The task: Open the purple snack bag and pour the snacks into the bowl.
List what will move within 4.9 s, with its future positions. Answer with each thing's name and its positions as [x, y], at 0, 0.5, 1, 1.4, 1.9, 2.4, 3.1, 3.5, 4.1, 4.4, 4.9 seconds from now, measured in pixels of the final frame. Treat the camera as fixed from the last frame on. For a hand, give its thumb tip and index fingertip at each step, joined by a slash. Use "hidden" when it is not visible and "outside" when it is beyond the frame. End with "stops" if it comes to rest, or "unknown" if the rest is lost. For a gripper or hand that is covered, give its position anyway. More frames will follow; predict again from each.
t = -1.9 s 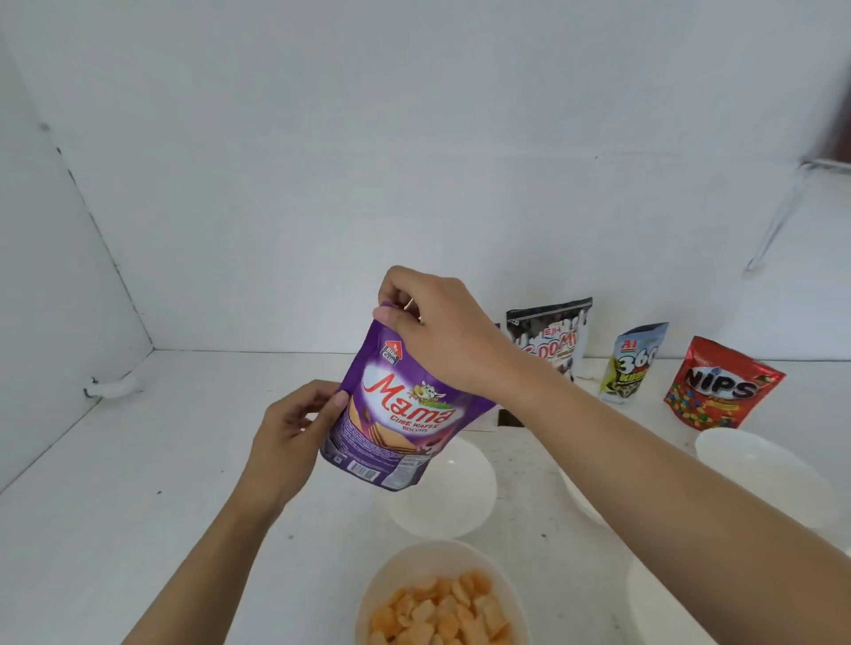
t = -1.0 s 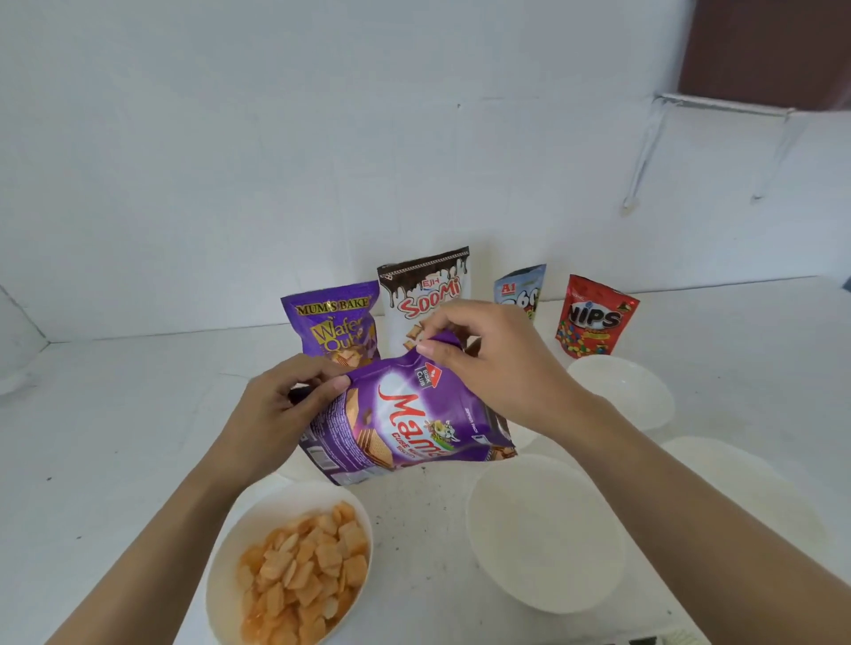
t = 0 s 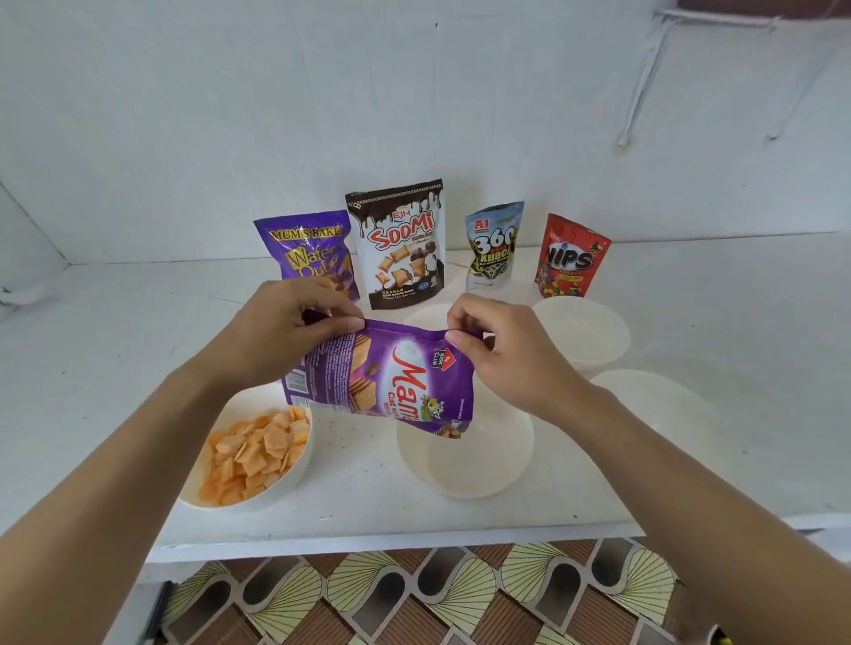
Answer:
purple Mama cube wafer bag: [383, 374] [385, 382] [390, 385] [404, 387] [407, 381] [410, 382] [418, 384] [422, 374] [419, 374] [423, 372] [444, 369]
left hand: [359, 318]/[365, 310] [384, 327]/[387, 316] [410, 330]/[410, 313] [406, 340]/[405, 318] [391, 314]/[387, 300] [389, 311]/[388, 290] [392, 354]/[401, 315] [395, 341]/[412, 306] [412, 326]/[423, 288] [430, 318]/[445, 282] [447, 352]/[472, 285]
right hand: [439, 333]/[444, 328] [443, 359]/[442, 346] [442, 365]/[451, 351] [452, 362]/[456, 364] [458, 365]/[462, 356] [478, 363]/[475, 362] [479, 380]/[481, 361] [479, 389]/[488, 362] [477, 391]/[487, 372] [476, 392]/[487, 377] [497, 374]/[505, 369]

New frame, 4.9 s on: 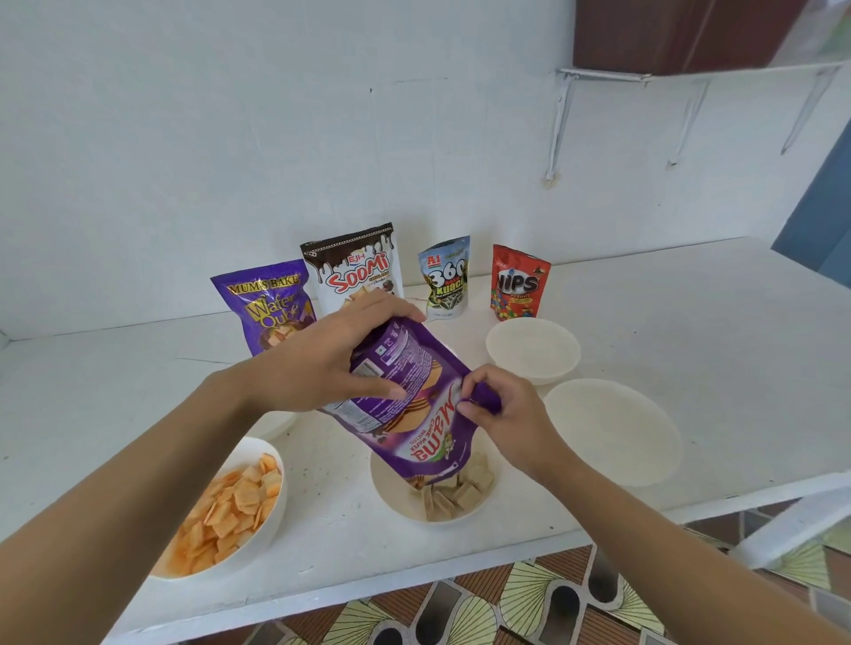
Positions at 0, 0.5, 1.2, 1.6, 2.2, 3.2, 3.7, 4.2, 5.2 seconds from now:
purple Mama cube wafer bag: [406, 399] [399, 395] [407, 388] [406, 388] [410, 378] [416, 387] [420, 385] [416, 390] [416, 393]
left hand: [404, 382]/[422, 318] [387, 362]/[374, 336] [383, 368]/[392, 334] [383, 365]/[405, 328] [390, 350]/[414, 316] [409, 331]/[430, 311] [424, 363]/[450, 328] [407, 365]/[442, 323] [417, 363]/[446, 328]
right hand: [457, 398]/[464, 392] [452, 400]/[459, 386] [457, 393]/[463, 386] [459, 389]/[464, 381] [456, 385]/[461, 378] [469, 404]/[472, 399] [469, 407]/[479, 410] stops

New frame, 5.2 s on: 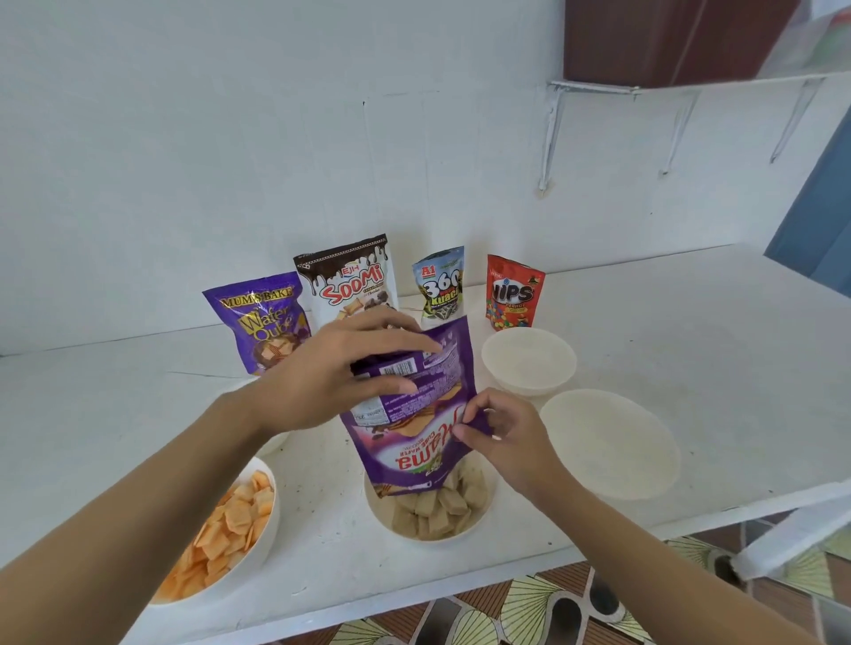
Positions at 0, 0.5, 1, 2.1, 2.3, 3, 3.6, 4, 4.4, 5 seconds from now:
purple Mama cube wafer bag: [410, 408] [409, 411] [414, 403] [427, 389] [438, 380] [432, 378] [433, 380] [442, 369] [451, 326] [550, 347]
left hand: [410, 380]/[438, 343] [405, 373]/[426, 332] [409, 356]/[423, 317] [388, 418]/[378, 388] [394, 410]/[387, 383] [386, 424]/[397, 392] [397, 437]/[404, 407] [385, 411]/[385, 388] [376, 339]/[391, 328] [500, 312]/[509, 301]
right hand: [457, 425]/[467, 423] [459, 417]/[463, 417] [461, 405]/[466, 407] [468, 412]/[482, 413] [463, 418]/[475, 415] [468, 411]/[470, 395] [449, 425]/[453, 410] [463, 416]/[473, 394] [481, 361]/[487, 346] [588, 340]/[599, 338]

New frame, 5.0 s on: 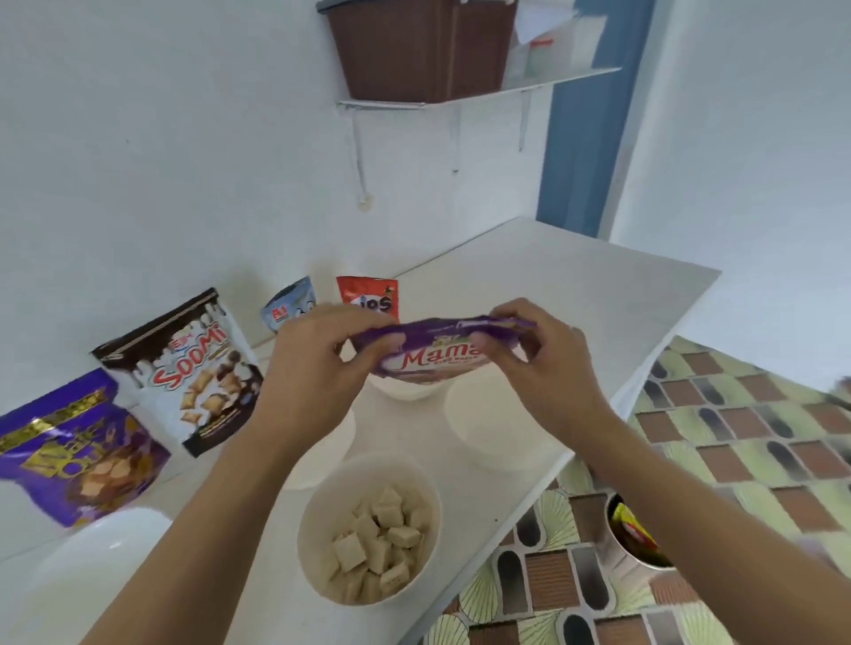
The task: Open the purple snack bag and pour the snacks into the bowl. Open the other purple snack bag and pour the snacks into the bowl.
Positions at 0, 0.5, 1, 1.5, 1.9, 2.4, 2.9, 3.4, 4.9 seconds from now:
purple Mama cube wafer bag: [439, 348] [689, 358] [771, 415] [666, 506] [652, 525] [641, 520] [641, 520] hidden hidden
purple Mum's Bake wafer bag: [73, 450] [73, 450] [73, 450] [73, 450] [73, 450] [73, 450] [73, 450] [73, 450] outside
left hand: [394, 335]/[398, 321] [714, 326]/[706, 316] [788, 368]/[790, 370] [672, 467]/[672, 465] [663, 490]/[662, 482] [753, 378]/[744, 382] [601, 309]/[585, 320] [211, 458]/[193, 475] outside
right hand: [478, 333]/[485, 327] [760, 345]/[776, 331] [835, 399]/[826, 388] [701, 492]/[696, 485] [680, 509]/[680, 502] [764, 398]/[767, 403] [618, 312]/[623, 319] [313, 398]/[330, 402] outside

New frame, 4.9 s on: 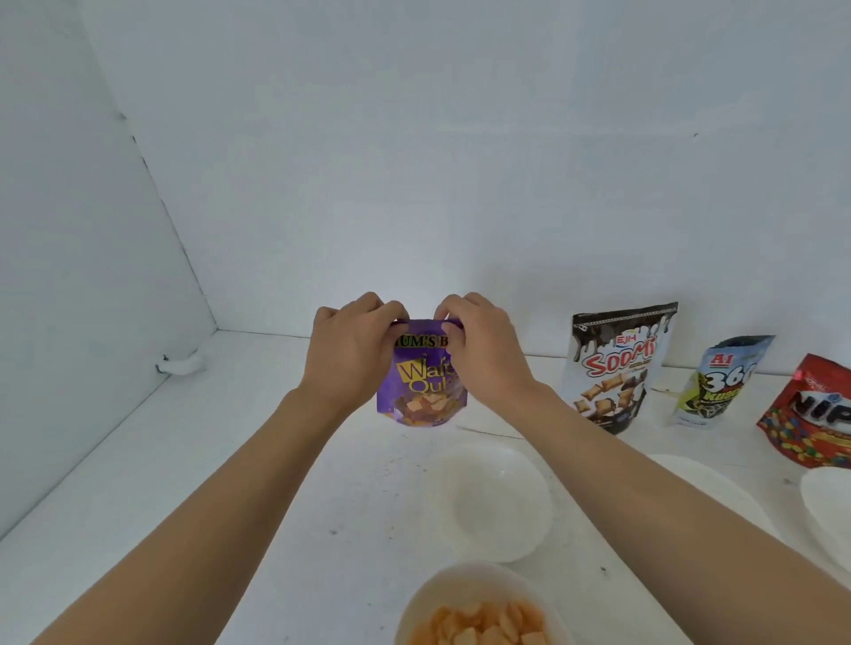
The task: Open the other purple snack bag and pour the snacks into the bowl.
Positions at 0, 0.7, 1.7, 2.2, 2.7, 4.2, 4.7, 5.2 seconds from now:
purple Mum's Bake wafer bag: [422, 374] [286, 523] [306, 550] [311, 540] [315, 548] [311, 531] [303, 530] [333, 519]
left hand: [394, 318]/[400, 326] [251, 465]/[262, 470] [300, 469]/[306, 464] [307, 461]/[316, 455] [299, 458]/[318, 464] [275, 491]/[293, 489] [251, 428]/[265, 434] [306, 451]/[318, 443]
right hand: [455, 320]/[441, 322] [313, 459]/[310, 457] [326, 451]/[311, 463] [331, 453]/[319, 462] [337, 458]/[325, 468] [357, 478]/[361, 487] [326, 455]/[335, 461] [302, 430]/[308, 417]

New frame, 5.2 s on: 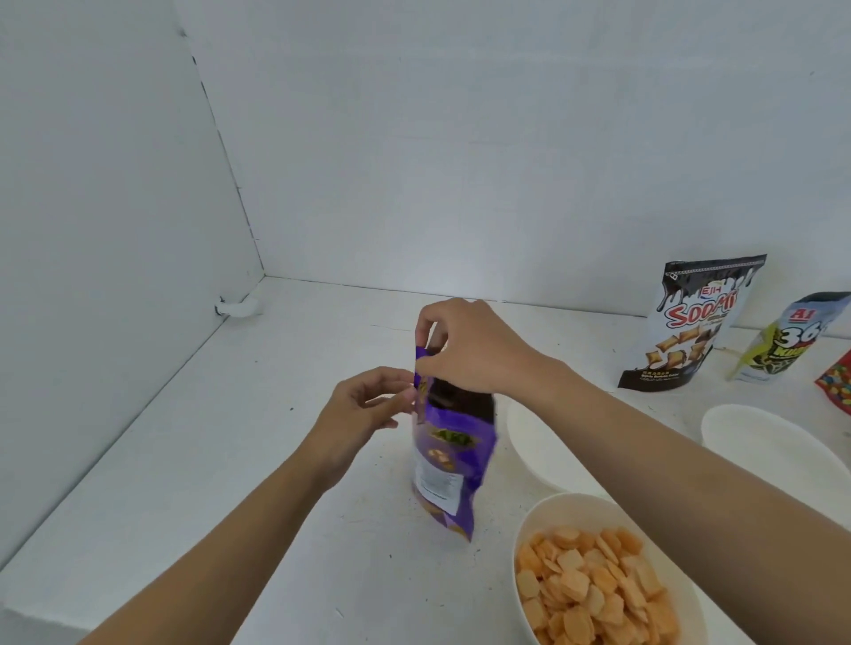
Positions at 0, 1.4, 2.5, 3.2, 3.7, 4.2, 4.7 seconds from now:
purple Mum's Bake wafer bag: [452, 446] [517, 345] outside outside outside outside outside
left hand: [409, 385]/[417, 378] [435, 316]/[446, 308] outside outside outside outside outside
right hand: [416, 362]/[419, 350] [544, 238]/[558, 247] outside outside outside outside outside

